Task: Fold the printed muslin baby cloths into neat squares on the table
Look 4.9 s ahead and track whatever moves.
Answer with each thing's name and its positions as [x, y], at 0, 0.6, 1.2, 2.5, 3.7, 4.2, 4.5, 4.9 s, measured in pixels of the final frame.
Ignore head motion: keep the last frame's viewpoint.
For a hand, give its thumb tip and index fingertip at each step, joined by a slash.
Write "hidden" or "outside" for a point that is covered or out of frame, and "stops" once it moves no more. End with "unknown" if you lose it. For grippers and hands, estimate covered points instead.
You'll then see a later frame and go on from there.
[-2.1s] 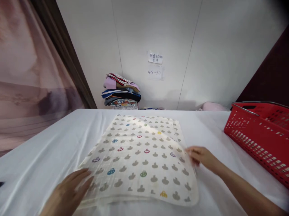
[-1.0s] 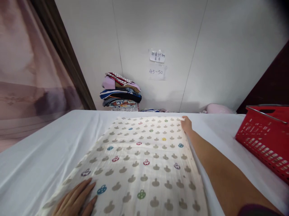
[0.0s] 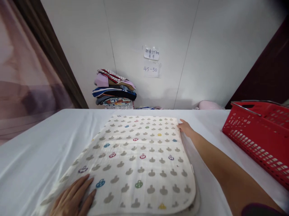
left hand: [90, 197]/[92, 179] [106, 184]/[106, 172] [187, 151]/[183, 153] [181, 149]/[182, 152] [195, 170]/[188, 158] [199, 176]/[190, 170] [180, 168]/[177, 155] [202, 203]/[195, 187]
right hand: [177, 126]/[180, 120] [188, 152]/[187, 143] [189, 157]/[186, 147] [180, 145]/[179, 143] [181, 137]/[181, 137] [177, 129]/[178, 133] [178, 130]/[179, 131] [179, 136]/[181, 136]

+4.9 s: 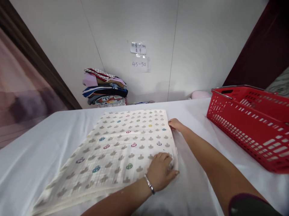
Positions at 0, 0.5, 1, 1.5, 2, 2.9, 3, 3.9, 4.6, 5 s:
left hand: [178, 174]/[174, 163] [176, 174]/[173, 172] [173, 173]/[171, 174] [175, 182]/[175, 180] [172, 178]/[172, 179] [173, 181]/[174, 179] [176, 185]/[175, 180] [169, 179]/[173, 173] [170, 187]/[171, 186] [168, 182]/[172, 176]
right hand: [166, 125]/[167, 125] [172, 141]/[172, 141] [177, 149]/[175, 148] [176, 152]/[175, 146] [178, 167]/[177, 159] [180, 176]/[180, 158] [181, 177]/[180, 158] [181, 173]/[175, 172] [184, 182]/[175, 177] [180, 180]/[174, 176]

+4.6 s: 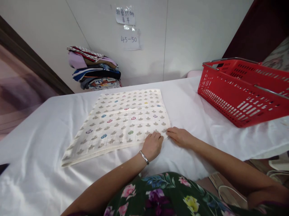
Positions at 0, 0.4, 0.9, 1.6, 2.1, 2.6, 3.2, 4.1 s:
cream mushroom-print muslin cloth: [127, 116] [126, 116] [125, 118] [126, 121] [121, 122] stops
left hand: [161, 141]/[162, 141] [160, 139]/[163, 136] [157, 142]/[158, 140] [124, 147]/[127, 143] [109, 151]/[112, 145] [111, 149]/[115, 145] [111, 154]/[117, 147] [109, 149]/[112, 146]
right hand: [172, 138]/[165, 136] [169, 137]/[164, 135] [167, 139]/[163, 138] [168, 142]/[164, 139] [147, 146]/[145, 143] [139, 144]/[139, 145] [139, 147]/[137, 145] [140, 144]/[137, 143]

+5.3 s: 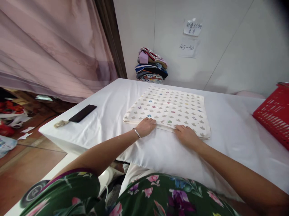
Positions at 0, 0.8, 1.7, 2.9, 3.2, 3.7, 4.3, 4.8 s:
left hand: [154, 126]/[153, 127] [152, 130]/[155, 129] [153, 131]/[154, 130] [136, 125]/[137, 127] [136, 127]/[137, 128] [138, 125]/[139, 125] stops
right hand: [178, 133]/[176, 134] [180, 136]/[174, 135] [160, 131]/[158, 131] [160, 131]/[157, 131] [159, 131]/[157, 131] [154, 129]/[154, 131] [155, 128]/[154, 130] [155, 127]/[153, 129]

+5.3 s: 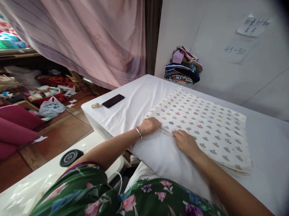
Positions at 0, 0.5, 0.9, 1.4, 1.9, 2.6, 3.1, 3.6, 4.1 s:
left hand: [160, 125]/[158, 128] [159, 128]/[160, 129] [158, 127]/[160, 128] [157, 127]/[159, 127] [144, 120]/[147, 116] [141, 119]/[143, 117] [153, 110]/[150, 110] [157, 104]/[153, 108] [162, 101]/[160, 102]
right hand: [175, 136]/[173, 136] [175, 139]/[173, 137] [179, 140]/[172, 136] [172, 137]/[168, 135] [163, 131]/[161, 130] [162, 131]/[156, 126] [161, 130]/[157, 127] [163, 131]/[157, 127] [162, 133]/[157, 128]

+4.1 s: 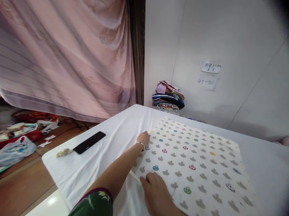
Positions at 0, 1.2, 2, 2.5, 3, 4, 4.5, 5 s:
left hand: [149, 135]/[148, 136] [169, 126]/[165, 122] [170, 130]/[167, 124] [166, 145]/[167, 143] [149, 165]/[151, 155] [184, 210]/[189, 205] [168, 201]/[183, 203] [136, 170]/[147, 166]

